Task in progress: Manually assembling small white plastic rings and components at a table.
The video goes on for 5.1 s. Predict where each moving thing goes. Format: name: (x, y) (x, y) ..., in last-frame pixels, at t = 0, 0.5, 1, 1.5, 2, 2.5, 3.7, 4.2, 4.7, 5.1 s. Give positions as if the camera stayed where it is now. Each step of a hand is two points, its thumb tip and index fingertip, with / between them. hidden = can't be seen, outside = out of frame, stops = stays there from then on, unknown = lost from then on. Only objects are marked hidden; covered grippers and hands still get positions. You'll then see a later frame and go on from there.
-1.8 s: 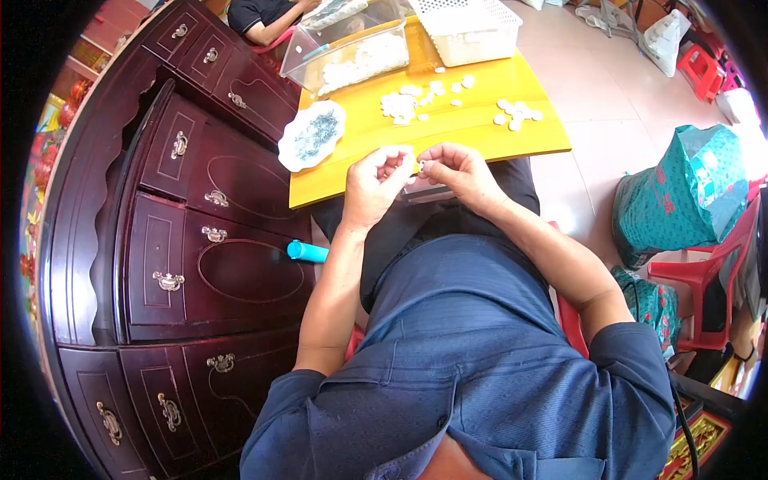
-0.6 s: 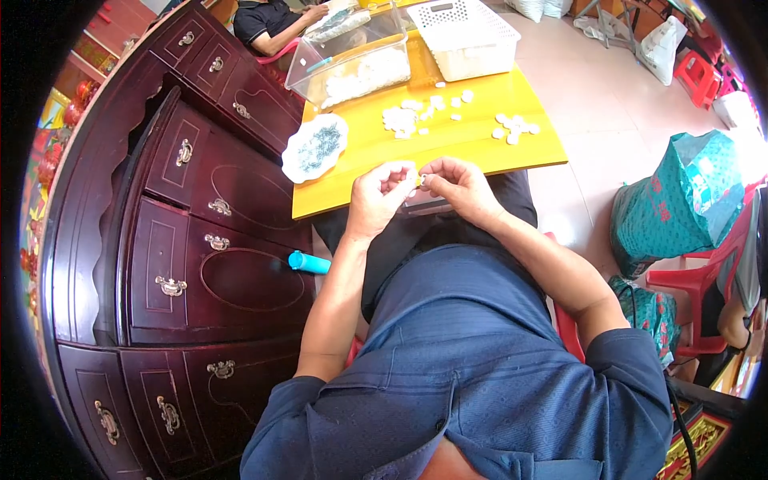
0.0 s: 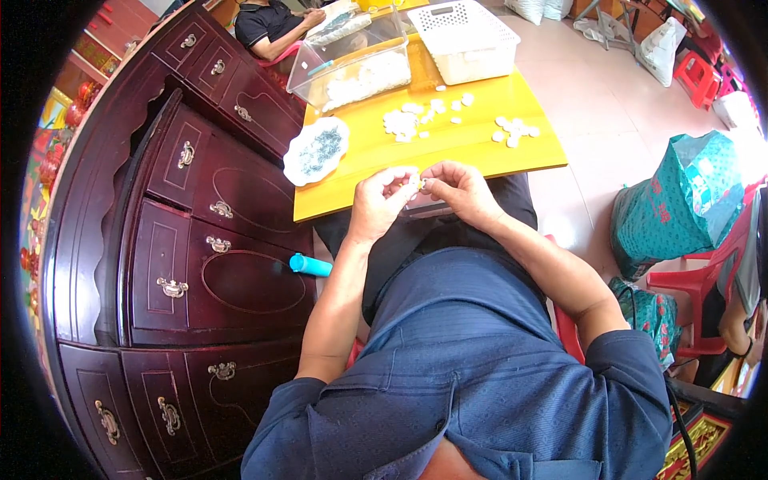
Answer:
white oval plastic ring: (414, 180) (416, 182) (416, 181) (418, 183) (422, 185) (421, 185) (420, 188) (428, 183) (454, 177) (465, 166)
left hand: (414, 185)/(414, 173) (415, 187)/(415, 175) (415, 186)/(415, 177) (418, 187)/(417, 179) (419, 188)/(419, 179) (424, 192)/(423, 179) (426, 189)/(424, 180) (431, 187)/(429, 177) (452, 180)/(448, 155) (432, 144)/(427, 125)
right hand: (427, 184)/(421, 182) (427, 187)/(421, 186) (427, 186)/(422, 185) (426, 186)/(422, 184) (427, 188)/(423, 187) (425, 186)/(420, 190) (427, 180)/(422, 188) (433, 176)/(428, 188) (460, 176)/(464, 184) (494, 152)/(504, 157)

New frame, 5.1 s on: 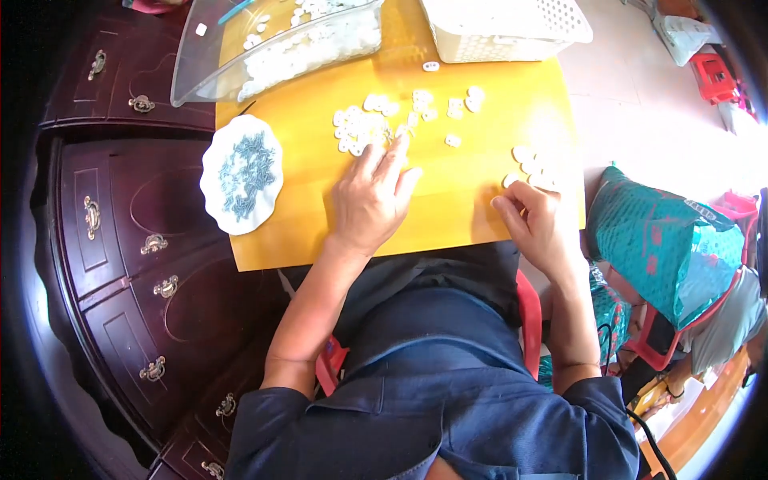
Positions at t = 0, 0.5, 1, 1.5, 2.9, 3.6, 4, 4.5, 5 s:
white oval plastic ring: (459, 226) (479, 203) (498, 181) stops
thin metal pin: hidden hidden hidden hidden hidden (446, 179) (431, 171) (423, 183) (415, 197)
left hand: (411, 171)/(406, 140) (418, 168)/(416, 136) (424, 189)/(429, 168) (421, 189)/(429, 173) (412, 185)/(413, 184) (430, 219)/(450, 193) (414, 201)/(427, 169) (410, 209)/(409, 204) (400, 201)/(406, 196)
right hand: (501, 201)/(512, 206) (506, 181)/(520, 183) (482, 99)/(486, 87) (470, 108)/(472, 100) (469, 147)/(471, 142) (488, 121)/(487, 118) (485, 121)/(487, 117) (465, 123)/(473, 119) (453, 149)/(459, 144)

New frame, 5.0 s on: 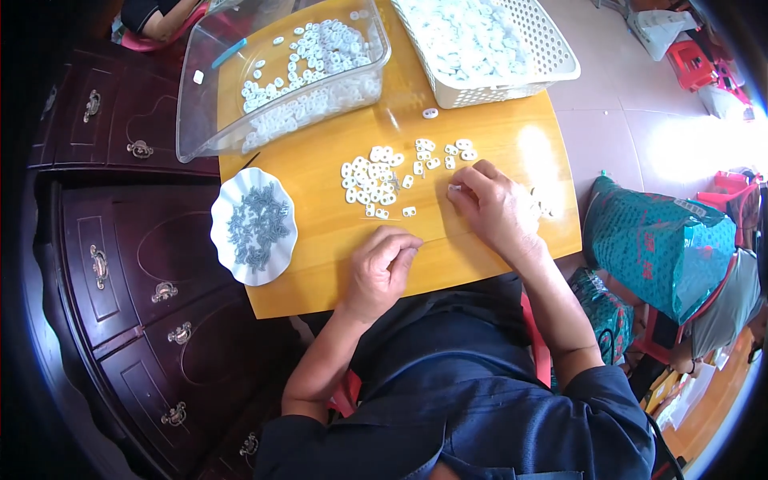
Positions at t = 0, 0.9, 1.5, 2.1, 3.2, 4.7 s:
small white plastic insert: (452, 190) hidden hidden hidden hidden (454, 248)
thin metal pin: (425, 241) hidden hidden hidden hidden (444, 244)
left hand: (411, 246)/(416, 242) (413, 241)/(418, 235) (421, 241)/(425, 235) (420, 244)/(418, 239) (414, 236)/(415, 232) (437, 244)/(438, 229)
right hand: (456, 192)/(461, 187) (455, 189)/(460, 187) (433, 240)/(433, 243) (433, 242)/(432, 238) (417, 245)/(425, 240) (454, 246)/(450, 240)

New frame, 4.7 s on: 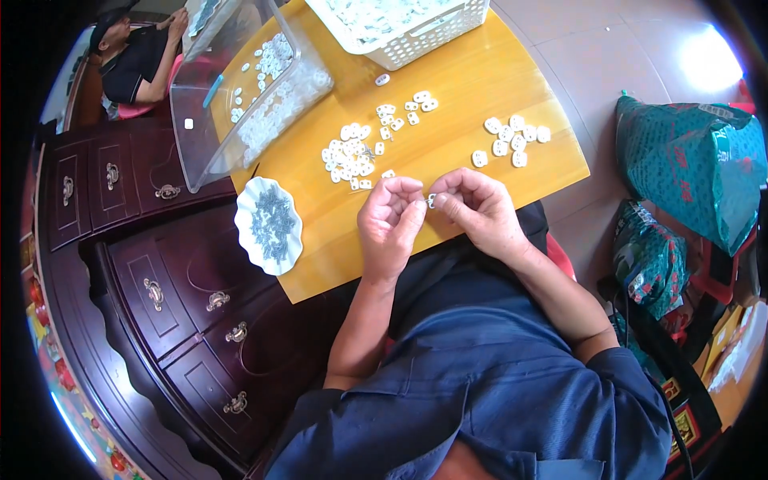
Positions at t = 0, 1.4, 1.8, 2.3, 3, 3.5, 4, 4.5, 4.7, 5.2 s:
small white plastic insert: (432, 200) (431, 207) (442, 198) (455, 181) (463, 174) (452, 184) (449, 186) (442, 190) (442, 191) hidden
thin metal pin: (426, 199) (426, 207) (433, 201) (446, 181) (453, 172) (443, 184) (439, 186) hidden hidden hidden
white oval plastic ring: (428, 104) (428, 104) (428, 104) (429, 105) (414, 168) (421, 183) (426, 186) (436, 191) (436, 192) (443, 191)
left hand: (420, 201)/(416, 186) (425, 208)/(420, 187) (425, 202)/(421, 175) (427, 115)/(430, 107) (417, 167)/(420, 159) (419, 184)/(420, 172) (424, 193)/(423, 171) (429, 195)/(433, 175) (429, 196)/(435, 177) (445, 201)/(451, 174)
right hand: (438, 199)/(433, 194) (437, 206)/(433, 201) (448, 196)/(443, 192) (463, 179)/(456, 169) (468, 172)/(461, 163) (458, 184)/(452, 173) (455, 187)/(449, 179) (450, 191)/(445, 182) (448, 192)/(442, 183) (452, 186)/(445, 188)

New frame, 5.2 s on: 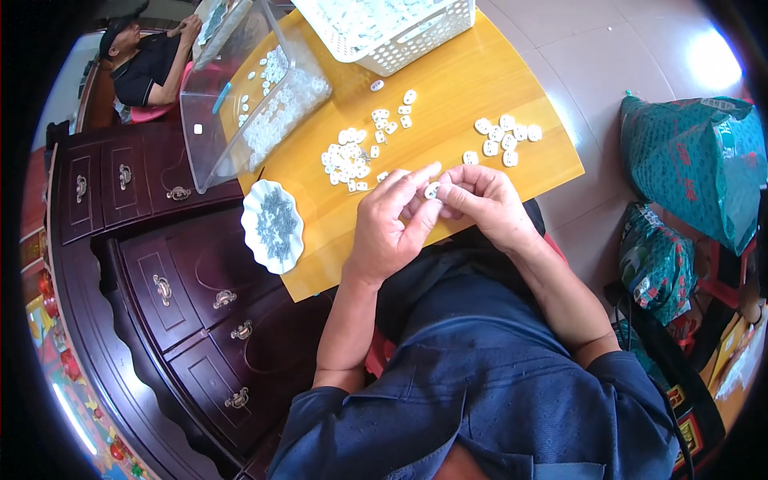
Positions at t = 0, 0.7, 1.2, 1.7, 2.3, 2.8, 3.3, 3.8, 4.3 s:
white oval plastic ring: (432, 191) (436, 195) (437, 194) (441, 190) (463, 172) hidden hidden hidden hidden
left hand: (434, 201)/(439, 175) (433, 198)/(436, 172) (436, 195)/(439, 175) (428, 197)/(420, 174) (387, 143)/(384, 143) (391, 143)/(390, 141) (393, 138)/(393, 140) (401, 151)/(394, 149) (415, 175)/(404, 173)
right hand: (442, 186)/(436, 189) (447, 180)/(439, 192) (447, 183)/(440, 191) (452, 183)/(450, 191) (472, 170)/(479, 168) (433, 122)/(434, 118) (413, 108)/(412, 106) (421, 134)/(424, 127) (423, 176)/(421, 179)

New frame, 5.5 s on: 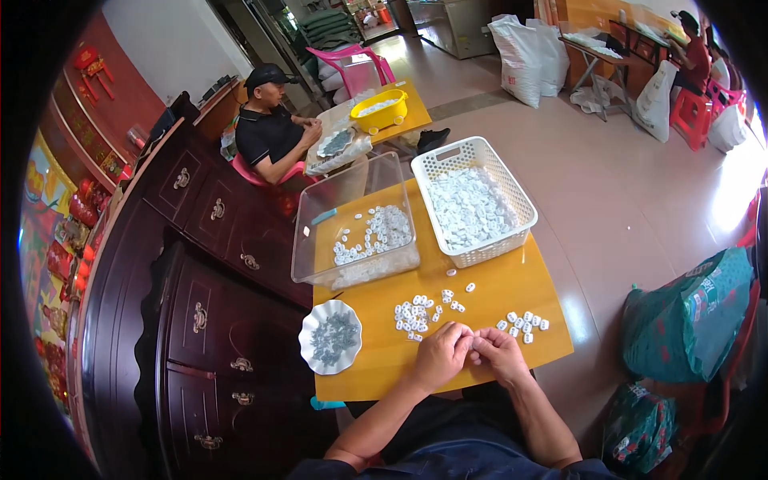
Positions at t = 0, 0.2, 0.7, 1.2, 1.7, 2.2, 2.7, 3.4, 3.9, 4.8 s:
small white plastic insert: hidden hidden hidden (474, 339) (472, 338) (472, 337) (480, 330) (489, 327) (481, 331) (475, 336)
thin metal pin: hidden hidden hidden hidden (469, 335) (469, 335) (474, 329) (483, 325) (475, 330) hidden
white oval plastic ring: (470, 287) (470, 287) (470, 287) (470, 287) (470, 287) (470, 287) (467, 288) (472, 301) (468, 328) (473, 333)
left hand: (470, 338)/(468, 335) (473, 334)/(471, 332) (466, 332)/(464, 331) (465, 334)/(465, 334) (465, 333)/(464, 333) (467, 335)/(466, 334) (465, 291)/(461, 283) (469, 302)/(467, 300) (465, 329)/(471, 321) (468, 333)/(471, 327)
right hand: (475, 338)/(471, 339) (475, 338)/(472, 337) (477, 339)/(477, 343) (477, 338)/(476, 337) (475, 336)/(474, 335) (475, 338)/(475, 335) (485, 332)/(484, 328) (493, 329)/(491, 324) (486, 333)/(484, 328) (478, 337)/(476, 333)

